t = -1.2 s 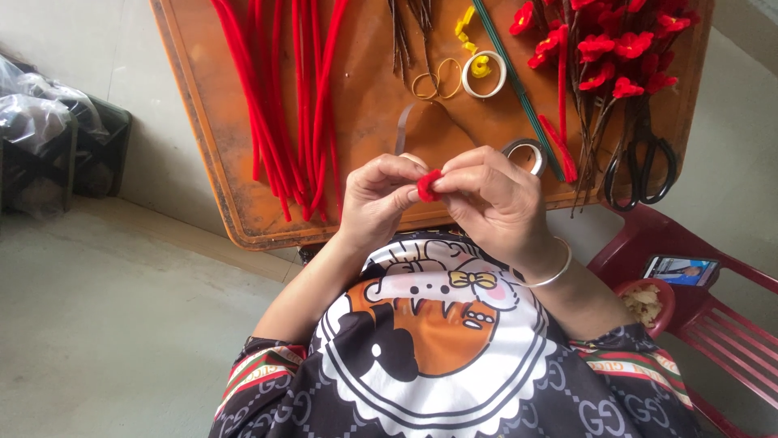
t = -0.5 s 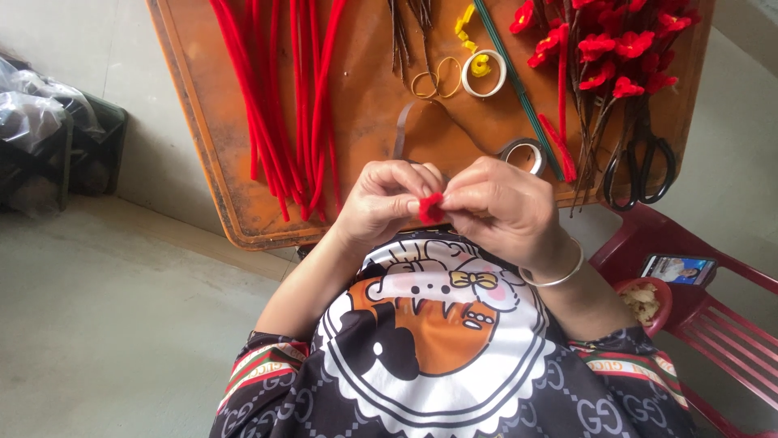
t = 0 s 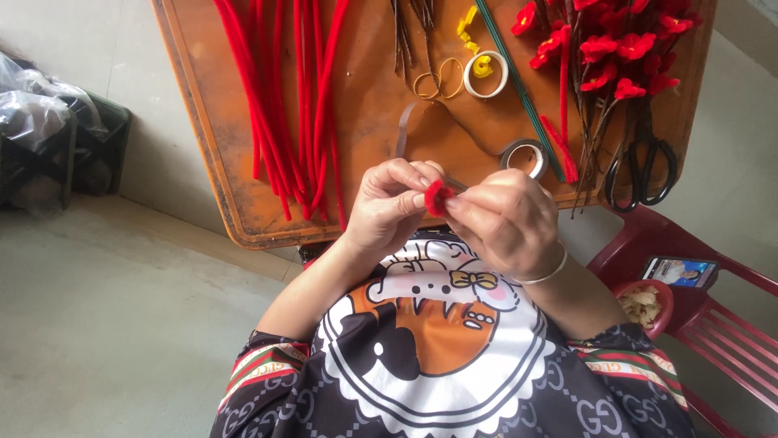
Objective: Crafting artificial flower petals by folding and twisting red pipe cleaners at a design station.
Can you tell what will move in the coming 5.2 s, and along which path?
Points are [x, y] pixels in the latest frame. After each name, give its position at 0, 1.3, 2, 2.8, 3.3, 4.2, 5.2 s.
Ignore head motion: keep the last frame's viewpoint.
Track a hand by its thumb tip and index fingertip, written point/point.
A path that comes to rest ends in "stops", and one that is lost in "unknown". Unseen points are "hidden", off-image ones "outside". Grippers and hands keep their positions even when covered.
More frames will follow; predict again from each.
right hand: [441, 210]/[444, 199] [440, 186]/[439, 170] [440, 195]/[440, 195] [434, 202]/[434, 196] [435, 189]/[437, 198] [438, 192]/[439, 200] [437, 197]/[441, 202]

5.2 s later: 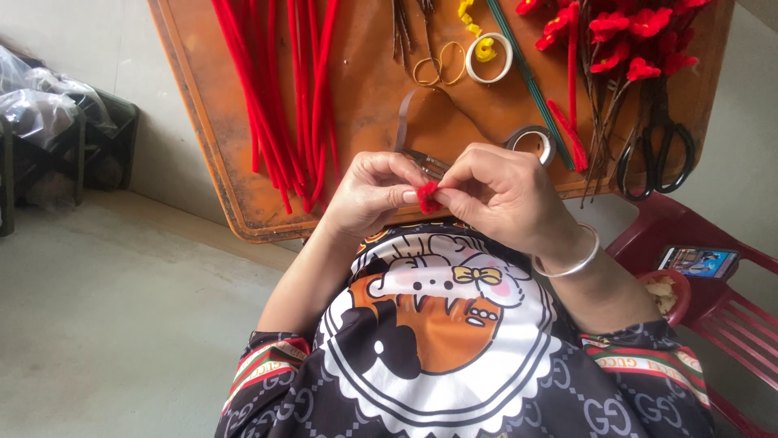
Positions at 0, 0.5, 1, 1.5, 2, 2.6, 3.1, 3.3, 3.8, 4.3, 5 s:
small red pipe-cleaner flower: [428, 197] [431, 205] [425, 199] [426, 208] [412, 195] [395, 175] [426, 187] [430, 186] [432, 186] [425, 181] [431, 172]
left hand: [424, 200]/[425, 184] [427, 207]/[431, 194] [423, 197]/[425, 185] [427, 209]/[431, 197] [403, 194]/[410, 184] [387, 179]/[387, 166] [416, 190]/[417, 179] [427, 191]/[420, 180] [430, 190]/[424, 180] [418, 185]/[414, 176] [417, 180]/[418, 162]
right hand: [435, 188]/[440, 194] [434, 203]/[434, 196] [435, 187]/[437, 192] [429, 197]/[432, 197] [449, 181]/[432, 158] [491, 314]/[509, 327] [438, 195]/[438, 181] [443, 189]/[443, 185] [437, 190]/[435, 185] [481, 169]/[450, 175] [426, 185]/[423, 151]

